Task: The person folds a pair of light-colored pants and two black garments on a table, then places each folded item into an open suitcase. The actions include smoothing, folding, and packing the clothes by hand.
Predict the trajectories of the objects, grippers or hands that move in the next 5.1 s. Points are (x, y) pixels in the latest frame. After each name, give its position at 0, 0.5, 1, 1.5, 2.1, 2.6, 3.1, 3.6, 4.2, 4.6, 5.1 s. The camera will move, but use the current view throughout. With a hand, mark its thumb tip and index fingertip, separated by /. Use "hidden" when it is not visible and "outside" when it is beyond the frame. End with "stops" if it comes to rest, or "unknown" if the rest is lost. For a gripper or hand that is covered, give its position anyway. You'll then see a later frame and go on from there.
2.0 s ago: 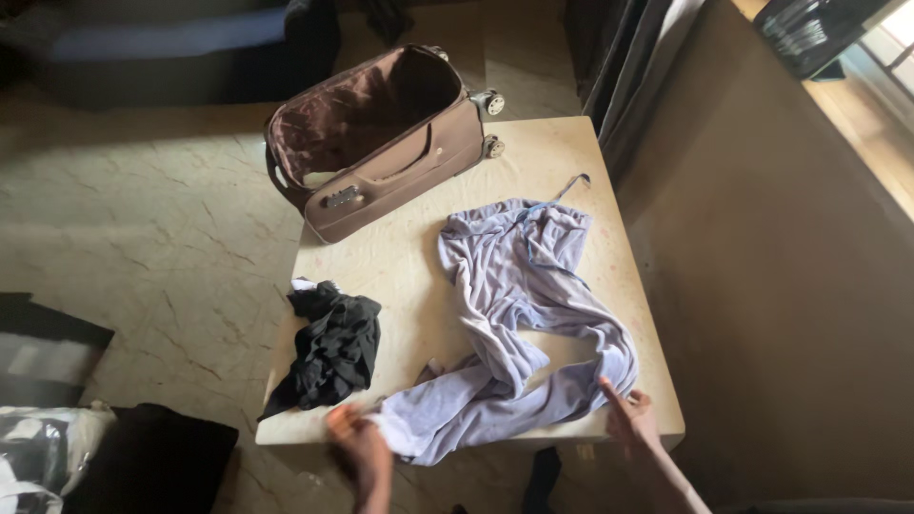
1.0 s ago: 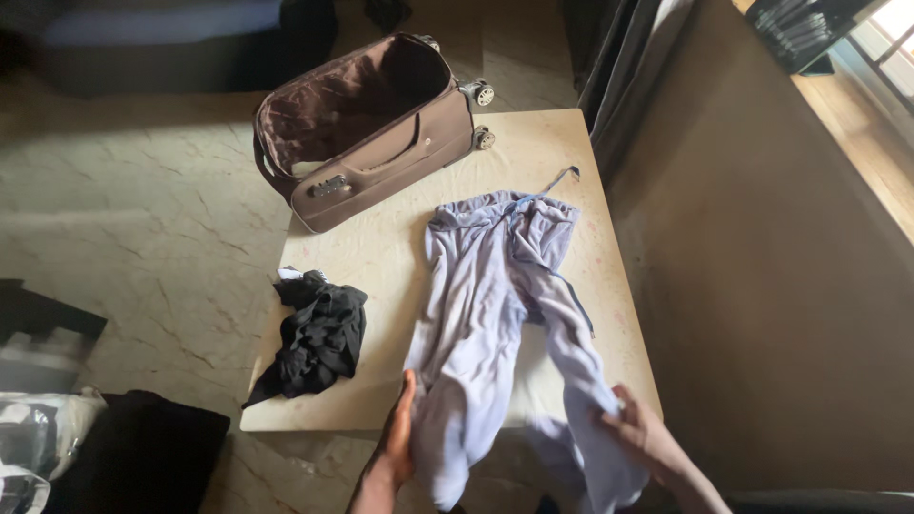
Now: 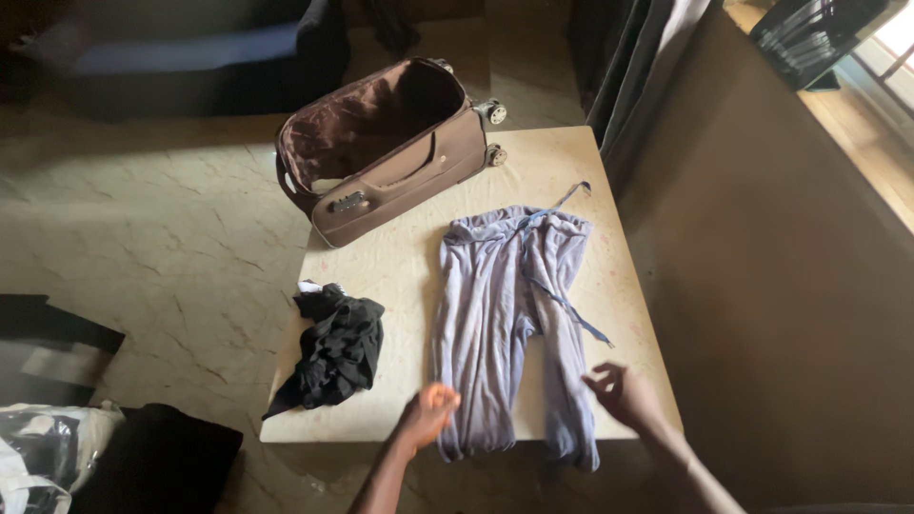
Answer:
light lavender drawstring pants: (511, 321) (511, 321) (515, 312) (515, 304) (512, 290) (513, 298) (514, 307) (518, 308) (513, 312) stops
left hand: (458, 399)/(452, 398) (464, 302)/(451, 284) (464, 250)/(439, 234) (440, 216)/(424, 223) (460, 249)/(437, 214) (498, 380)/(478, 336) (536, 338)/(529, 324) (486, 300)/(470, 299) (539, 426)/(524, 411) (520, 420)/(524, 428) (418, 412)/(406, 417)
right hand: (583, 379)/(595, 375) (583, 269)/(594, 270) (565, 231)/(592, 222) (577, 202)/(583, 201) (560, 208)/(570, 182) (586, 319)/(593, 299) (587, 368)/(604, 362) (625, 370)/(625, 377) (624, 408)/(631, 408) (639, 409)/(650, 410) (546, 403)/(544, 399)

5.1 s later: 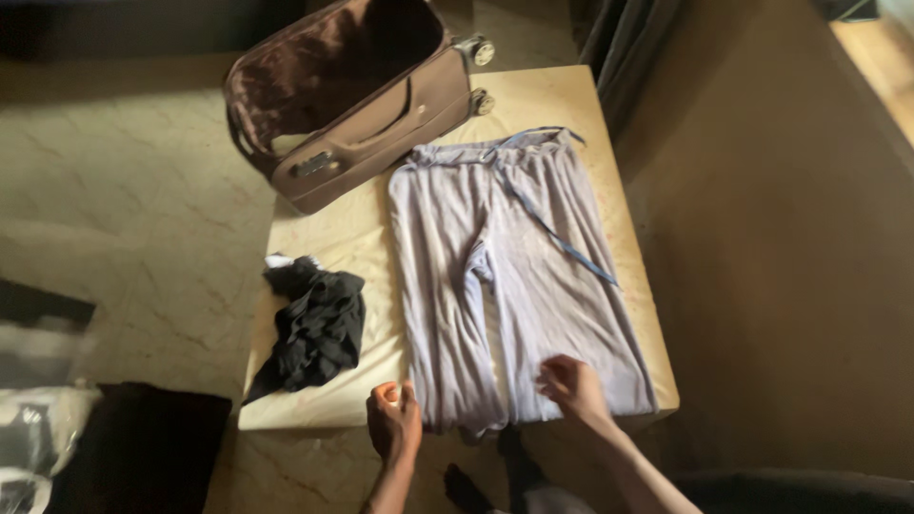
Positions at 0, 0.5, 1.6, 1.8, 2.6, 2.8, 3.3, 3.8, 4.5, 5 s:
light lavender drawstring pants: (507, 281) (506, 284) (502, 286) (503, 283) (503, 283) (507, 278) (504, 280) (511, 273) (454, 288) (451, 295)
left hand: (410, 384)/(398, 387) (417, 393)/(408, 411) (383, 412)/(363, 403) (420, 399)/(410, 390) (621, 395)/(638, 354) (634, 386)/(659, 355) (647, 391)/(643, 386) (607, 401)/(608, 401) (428, 411)/(424, 405) (402, 403)/(379, 394)
right hand: (543, 372)/(541, 368) (483, 350)/(480, 359) (499, 397)/(514, 369) (546, 366)/(557, 350) (583, 199)/(593, 191) (573, 184)/(583, 167) (577, 173)/(584, 169) (591, 120)/(594, 124) (407, 178)/(408, 157) (499, 232)/(497, 234)

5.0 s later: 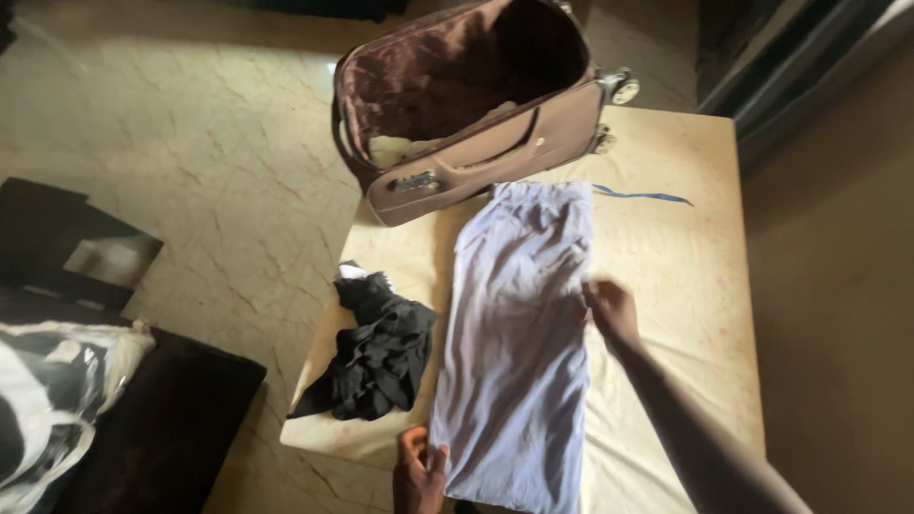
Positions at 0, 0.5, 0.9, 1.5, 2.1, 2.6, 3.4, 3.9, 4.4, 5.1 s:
light lavender drawstring pants: (517, 343) (517, 331) (518, 324) (517, 316) (526, 334) (522, 336) (527, 306) (581, 275) (607, 261) (606, 269)
left hand: (444, 448)/(422, 430) (543, 387)/(527, 374) (534, 344)/(530, 342) (533, 340)/(529, 337) (525, 381)/(519, 369) (458, 374)/(437, 366) (485, 222)/(471, 217) (552, 184)/(549, 173) (609, 152)/(596, 131) (535, 277)/(511, 287)
right hand: (586, 289)/(582, 289) (569, 399)/(572, 377) (566, 400)/(557, 385) (562, 360)/(562, 345) (626, 351)/(627, 345) (602, 318)/(608, 321) (565, 215)/(576, 234) (662, 196)/(660, 195) (703, 166)/(709, 174) (671, 299)/(672, 312)

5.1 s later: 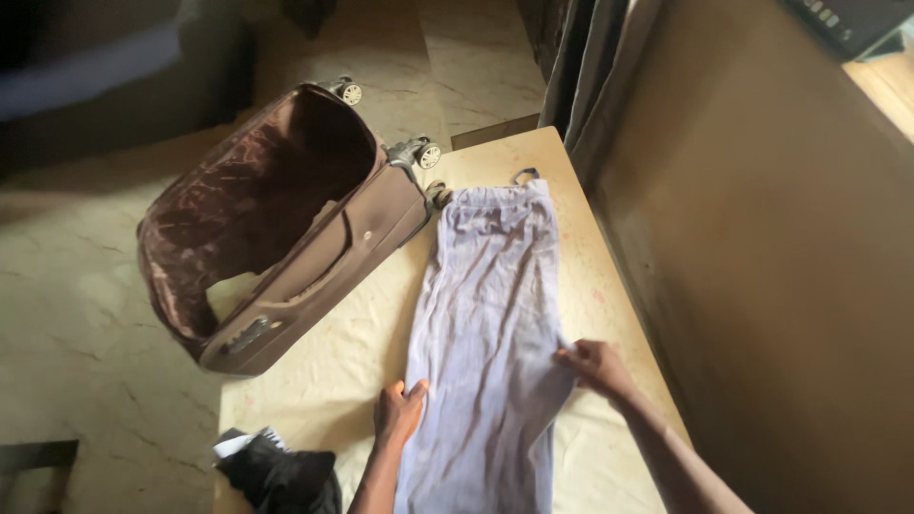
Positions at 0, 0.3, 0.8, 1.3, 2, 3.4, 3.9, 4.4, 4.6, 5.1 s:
light lavender drawstring pants: (486, 350) (494, 364) (493, 381) (480, 415) (470, 439) (476, 437) (474, 432) (490, 366) (488, 362) (495, 345)
left hand: (425, 381)/(407, 398) (423, 394)/(415, 417) (434, 495)/(395, 480) outside outside outside outside (440, 390)/(430, 366) (442, 347)/(444, 334) (445, 248)/(448, 252)
right hand: (560, 354)/(570, 362) (580, 358)/(591, 365) (518, 504)/(525, 495) outside outside outside outside (533, 376)/(548, 381) (540, 333)/(540, 330) (552, 235)/(541, 243)

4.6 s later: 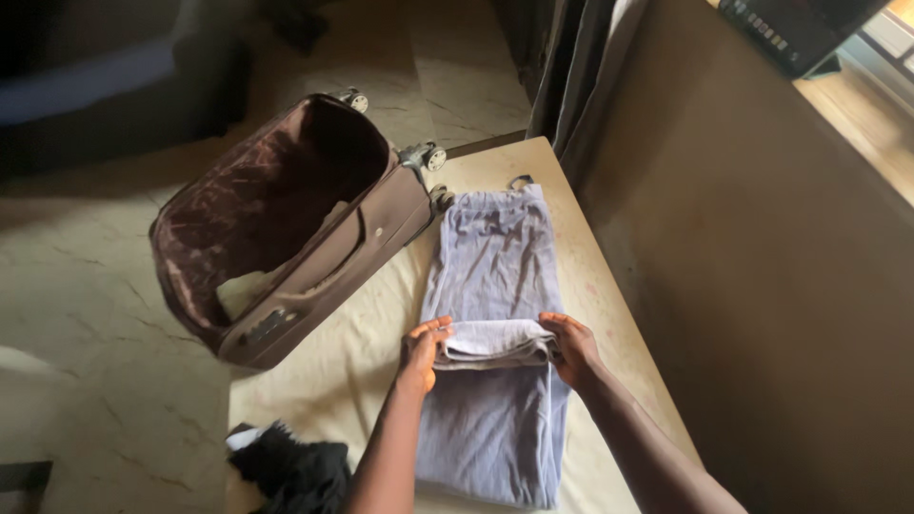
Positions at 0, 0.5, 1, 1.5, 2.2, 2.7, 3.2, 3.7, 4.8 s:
light lavender drawstring pants: (493, 350) (499, 334) (492, 330) (491, 319) (494, 313) (495, 322) (501, 316) (498, 322) (509, 383)
left hand: (448, 335)/(449, 324) (450, 240)/(452, 245) (434, 291)/(428, 288) (420, 409)/(417, 406) (441, 402)/(417, 394) (451, 382)/(426, 372) (487, 384)/(469, 346) (442, 407)/(416, 401) (456, 490)/(452, 499)
right hand: (544, 319)/(543, 316) (552, 228)/(541, 235) (572, 277)/(565, 282) (560, 427)/(563, 420) (533, 435)/(550, 428) (537, 381)/(548, 386) (530, 383)/(536, 350) (550, 382)/(542, 374) outside/(570, 469)

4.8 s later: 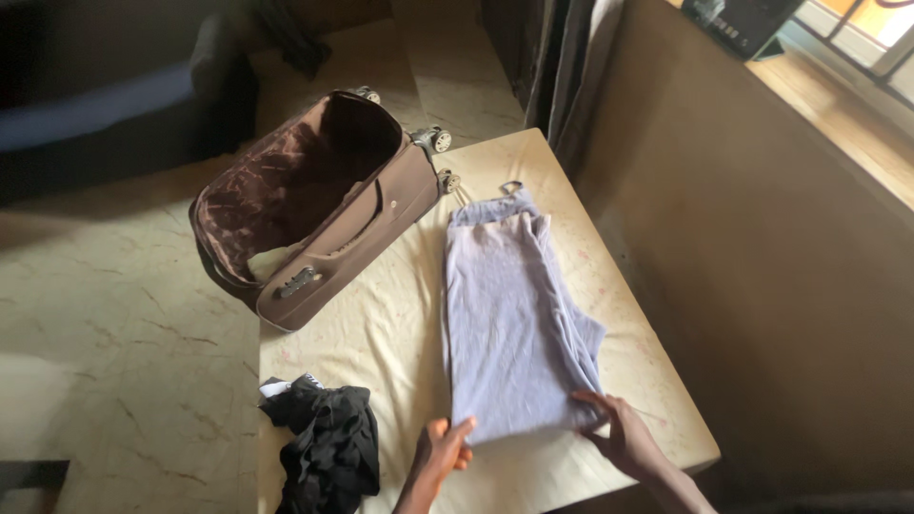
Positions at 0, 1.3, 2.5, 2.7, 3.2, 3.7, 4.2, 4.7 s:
light lavender drawstring pants: (514, 326) (510, 333) (513, 330) (512, 331) (510, 321) (507, 282) (511, 265) (502, 267)
left hand: (471, 419)/(467, 432) (470, 379)/(441, 358) (475, 441)/(461, 411) (476, 436)/(471, 389) (453, 396)/(451, 367) (440, 280)/(434, 292) (469, 249)/(454, 235) (496, 261)/(482, 234)
right hand: (580, 430)/(572, 392) (548, 342)/(560, 300) (600, 414)/(585, 374) (603, 413)/(575, 364) (593, 377)/(583, 341) (568, 253)/(576, 229) (549, 226)/(559, 218) (504, 259)/(501, 229)

